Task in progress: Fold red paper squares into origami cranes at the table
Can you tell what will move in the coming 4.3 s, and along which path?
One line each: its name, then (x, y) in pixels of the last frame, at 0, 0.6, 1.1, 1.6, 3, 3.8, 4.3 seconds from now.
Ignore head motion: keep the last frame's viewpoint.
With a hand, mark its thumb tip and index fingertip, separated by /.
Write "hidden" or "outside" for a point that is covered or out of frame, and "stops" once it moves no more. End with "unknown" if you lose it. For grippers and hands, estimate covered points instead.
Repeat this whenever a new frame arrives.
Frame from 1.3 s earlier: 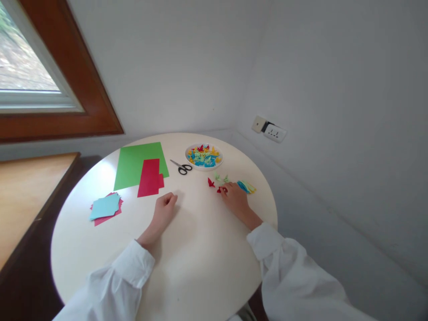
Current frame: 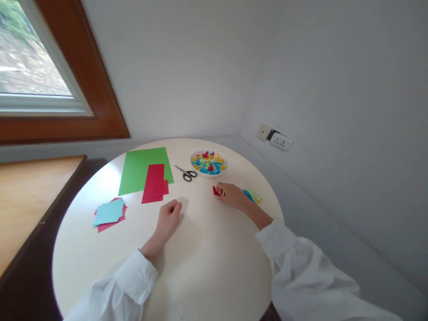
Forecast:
red paper crane: (217, 192) (215, 191) (225, 163) hidden hidden hidden hidden
light green paper crane: (230, 191) (230, 191) (230, 191) (230, 191) (230, 191) (228, 170) hidden
right hand: (219, 197)/(216, 192) (216, 191)/(214, 193) (221, 166)/(218, 166) (231, 164)/(228, 165) (230, 181)/(230, 181) (231, 169)/(230, 171) (225, 186)/(222, 181)

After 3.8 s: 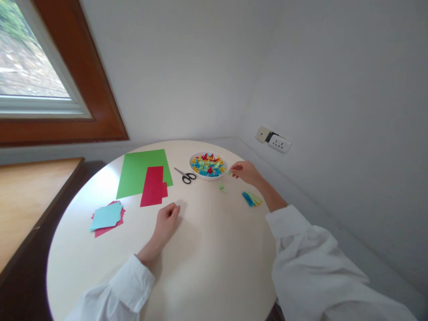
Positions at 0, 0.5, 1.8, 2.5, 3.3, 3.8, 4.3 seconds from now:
small red paper square: (165, 190) (165, 190) (161, 191) (188, 214) (198, 229) stops
left hand: (179, 206)/(171, 217) (179, 207)/(171, 217) (154, 206)/(155, 196) (161, 209)/(164, 202) (186, 230)/(190, 223) (191, 238)/(195, 226) (197, 241)/(200, 231)
right hand: (230, 171)/(229, 174) (224, 188)/(222, 183) (170, 193)/(165, 185) (200, 220)/(194, 214) (198, 232)/(193, 219) (197, 233)/(195, 223) (198, 233)/(197, 224)

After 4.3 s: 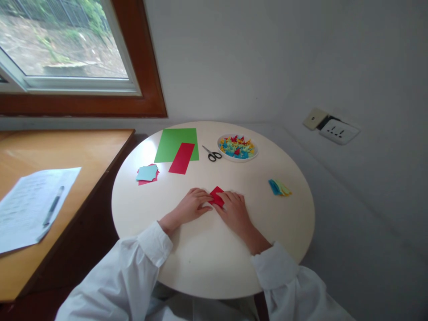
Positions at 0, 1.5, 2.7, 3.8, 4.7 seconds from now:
left hand: (213, 209)/(218, 202) (212, 200)/(214, 201) (204, 194)/(207, 192) (220, 223)/(221, 210) (219, 222)/(219, 212)
right hand: (215, 203)/(216, 196) (218, 206)/(216, 202) (221, 193)/(218, 195) stops

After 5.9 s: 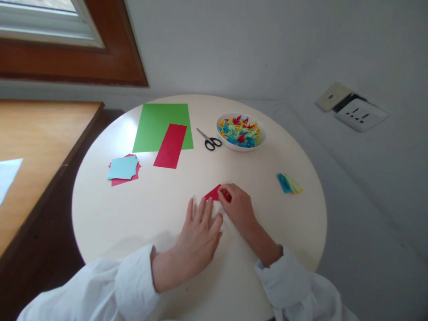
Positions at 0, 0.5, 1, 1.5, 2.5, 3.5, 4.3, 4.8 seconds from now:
small red paper square: (216, 193) (216, 194) (216, 193) (220, 193) (218, 193) (219, 193) (218, 195) (216, 180)
left hand: (221, 230)/(219, 215) (219, 222)/(218, 206) (219, 219)/(218, 199) (218, 216)/(222, 201) (209, 218)/(217, 200) (215, 216)/(220, 201) (207, 197)/(209, 201) (210, 189)/(208, 189)
right hand: (222, 191)/(219, 194) (223, 191)/(219, 194) (221, 191)/(217, 193) (238, 198)/(231, 191) (217, 213)/(214, 202) (226, 200)/(225, 195) (224, 202)/(225, 198) (220, 189)/(225, 182)

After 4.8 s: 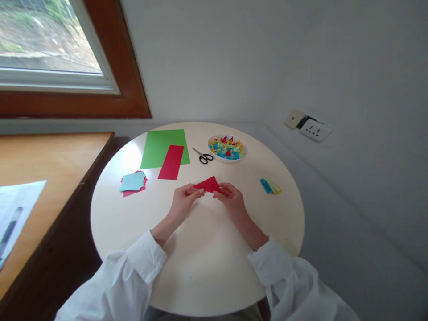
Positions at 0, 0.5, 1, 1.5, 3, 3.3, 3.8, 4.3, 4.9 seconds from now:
small red paper square: (209, 185) (209, 184) (208, 184) (205, 183) (184, 173) (183, 173) (185, 173) (188, 168) (185, 167)
black-handled scissors: (202, 156) (202, 156) (202, 156) (202, 156) (203, 157) (209, 169) (210, 179) (220, 179) (211, 188)
left hand: (206, 191)/(203, 193) (205, 185)/(204, 194) (201, 183)/(201, 195) (202, 186)/(201, 196) (189, 178)/(183, 182) (192, 180)/(181, 184) (194, 181)/(188, 184) (197, 174)/(190, 179) (195, 173)/(193, 179)
right hand: (213, 192)/(217, 187) (212, 183)/(212, 191) (211, 183)/(213, 193) (209, 189)/(212, 199) (206, 168)/(204, 165) (211, 181)/(212, 184) (215, 187)/(218, 183) (222, 188)/(221, 190) (208, 196)/(213, 208)

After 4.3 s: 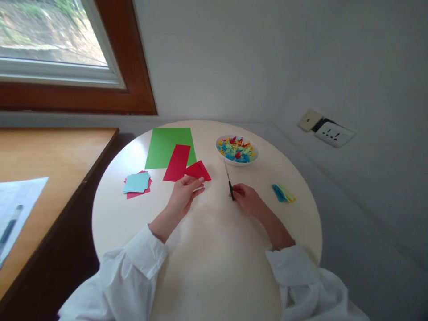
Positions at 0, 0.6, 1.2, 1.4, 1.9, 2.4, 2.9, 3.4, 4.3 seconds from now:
black-handled scissors: (229, 184) (221, 194) (215, 197) stops
left hand: (207, 179)/(198, 183) (205, 178)/(202, 184) (208, 184)/(207, 189) stops
right hand: (231, 193)/(230, 196) (219, 204)/(222, 217) (213, 214)/(220, 223) stops

